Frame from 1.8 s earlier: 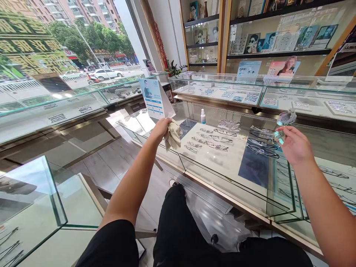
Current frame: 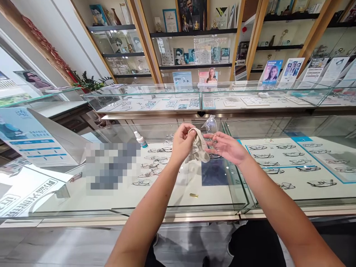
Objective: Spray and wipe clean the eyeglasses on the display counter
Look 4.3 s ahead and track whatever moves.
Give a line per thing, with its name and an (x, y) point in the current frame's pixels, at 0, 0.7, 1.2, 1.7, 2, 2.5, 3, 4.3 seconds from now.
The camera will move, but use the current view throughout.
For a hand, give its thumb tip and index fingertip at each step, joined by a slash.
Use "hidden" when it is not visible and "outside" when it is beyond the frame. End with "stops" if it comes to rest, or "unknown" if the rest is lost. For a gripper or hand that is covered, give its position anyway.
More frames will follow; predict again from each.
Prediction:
thin gold-framed eyeglasses: (211, 133) (222, 126) (231, 123) (232, 123) (230, 124) (213, 134) (216, 135) (229, 130)
cream cleaning cloth: (197, 146) (202, 144) (208, 144) (208, 149) (209, 156) (201, 158) (195, 152) (205, 143)
left hand: (198, 129)/(194, 129) (198, 129)/(194, 132) (196, 139)/(197, 140) (206, 144)/(202, 149) (207, 150)/(205, 158) (204, 157)/(202, 161) (201, 142)/(196, 151) (205, 125)/(204, 128)
right hand: (215, 137)/(217, 139) (225, 130)/(226, 131) (233, 126)/(233, 128) (235, 126)/(235, 128) (232, 127)/(234, 130) (217, 137)/(218, 139) (219, 136)/(221, 138) (232, 134)/(231, 137)

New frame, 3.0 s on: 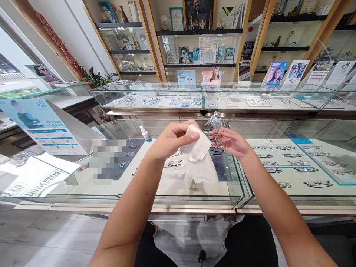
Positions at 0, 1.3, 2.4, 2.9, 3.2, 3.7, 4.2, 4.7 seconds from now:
thin gold-framed eyeglasses: (216, 131) (228, 127) (233, 124) (230, 127) (227, 126) (226, 128) (224, 128) (228, 122)
cream cleaning cloth: (197, 144) (207, 138) (202, 141) (208, 147) (208, 148) (206, 147) (206, 147) (204, 140)
left hand: (202, 135)/(198, 143) (206, 120)/(206, 124) (207, 137)/(204, 137) (210, 135)/(211, 141) (209, 137)/(200, 144) (211, 139)/(197, 131) (211, 127)/(204, 134) (206, 115)/(198, 123)
right hand: (220, 132)/(221, 134) (231, 130)/(230, 133) (234, 126)/(233, 130) (233, 130)/(231, 133) (231, 130)/(229, 133) (229, 131)/(228, 135) (228, 131)/(227, 135) (229, 126)/(228, 129)

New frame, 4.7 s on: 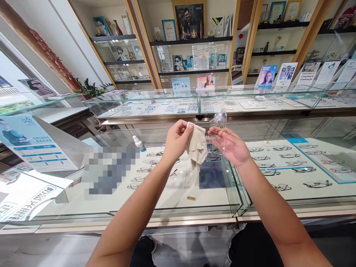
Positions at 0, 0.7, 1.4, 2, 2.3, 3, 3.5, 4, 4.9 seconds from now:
thin gold-framed eyeglasses: (219, 129) (204, 140) (203, 139) (203, 138) (204, 137) (204, 139) (204, 139) (203, 141) (195, 140)
cream cleaning cloth: (196, 148) (197, 148) (198, 147) (198, 145) (199, 144) (203, 135) (204, 135) (205, 135) (198, 136)
left hand: (197, 124)/(190, 132) (195, 131)/(188, 138) (200, 137)/(196, 141) (202, 139)/(192, 135) (203, 138)/(200, 137) (203, 138)/(195, 137) (204, 138)/(197, 130) (204, 139)/(205, 139) (200, 138)/(196, 138)
right hand: (220, 133)/(220, 136) (204, 144)/(205, 147) (202, 145)/(204, 148) (201, 146)/(203, 151) (201, 146)/(205, 150) (202, 145)/(204, 149) (202, 145)/(205, 150) (202, 145)/(204, 148) (196, 146)/(195, 144)

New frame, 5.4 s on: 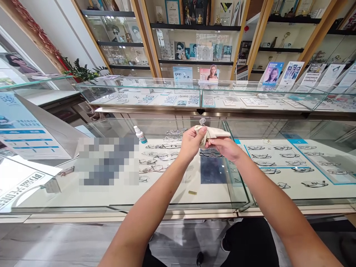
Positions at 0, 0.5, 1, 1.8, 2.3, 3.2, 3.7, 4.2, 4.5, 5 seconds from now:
thin gold-framed eyeglasses: (205, 138) (206, 138) (206, 138) (208, 138) (208, 137) (214, 132) (217, 128) (214, 129) stops
cream cleaning cloth: (210, 133) (209, 129) (209, 130) (210, 131) (210, 128) (205, 137) (217, 152) (216, 148) (215, 146) (212, 145)
left hand: (209, 127)/(207, 135) (206, 127)/(207, 130) (209, 129)/(206, 130) (215, 133)/(208, 133) (209, 130)/(208, 129) (199, 123)/(203, 128) (217, 136)/(220, 144) (222, 144)/(218, 146) (225, 145)/(221, 140) (218, 135)/(217, 137)
right hand: (208, 141)/(208, 143) (210, 140)/(211, 143) (208, 141)/(210, 144) (208, 141)/(206, 141) (211, 139)/(211, 140) (217, 132)/(216, 135) (219, 130)/(218, 132) (217, 131)/(217, 134) (217, 130)/(217, 132) (214, 132)/(214, 135)

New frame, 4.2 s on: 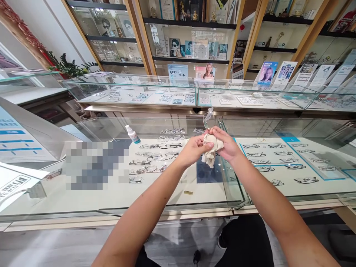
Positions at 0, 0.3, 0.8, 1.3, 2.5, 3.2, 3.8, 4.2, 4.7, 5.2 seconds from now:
left hand: (217, 144)/(214, 146) (220, 145)/(216, 140) (213, 135)/(212, 137) (211, 134)/(211, 143) (209, 132)/(207, 139) (220, 150)/(215, 137) (220, 145)/(215, 141) (211, 134)/(210, 138) (215, 138)/(214, 138) (208, 132)/(208, 142)
right hand: (212, 131)/(212, 134) (212, 130)/(212, 132) (209, 131)/(209, 135) (210, 130)/(208, 134) (207, 131)/(203, 130) (212, 128)/(209, 130) (212, 128)/(209, 130) (210, 131)/(201, 132) (213, 130)/(206, 131) (209, 132)/(204, 134)

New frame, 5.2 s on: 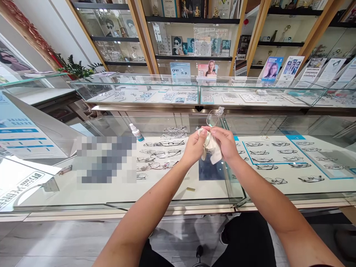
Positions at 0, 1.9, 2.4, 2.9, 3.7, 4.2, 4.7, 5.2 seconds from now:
thin gold-framed eyeglasses: (211, 127) (226, 120) (225, 99) (219, 102) (214, 106) (200, 76) (202, 76) (200, 74)
cream cleaning cloth: (212, 147) hidden hidden (109, 165) stops
right hand: (211, 130)/(206, 131) (231, 122)/(229, 126) (233, 105)/(231, 113) (232, 108)/(233, 117) (226, 102)/(224, 115) (228, 93)/(238, 66) (228, 86)/(235, 71) (231, 84)/(238, 66)

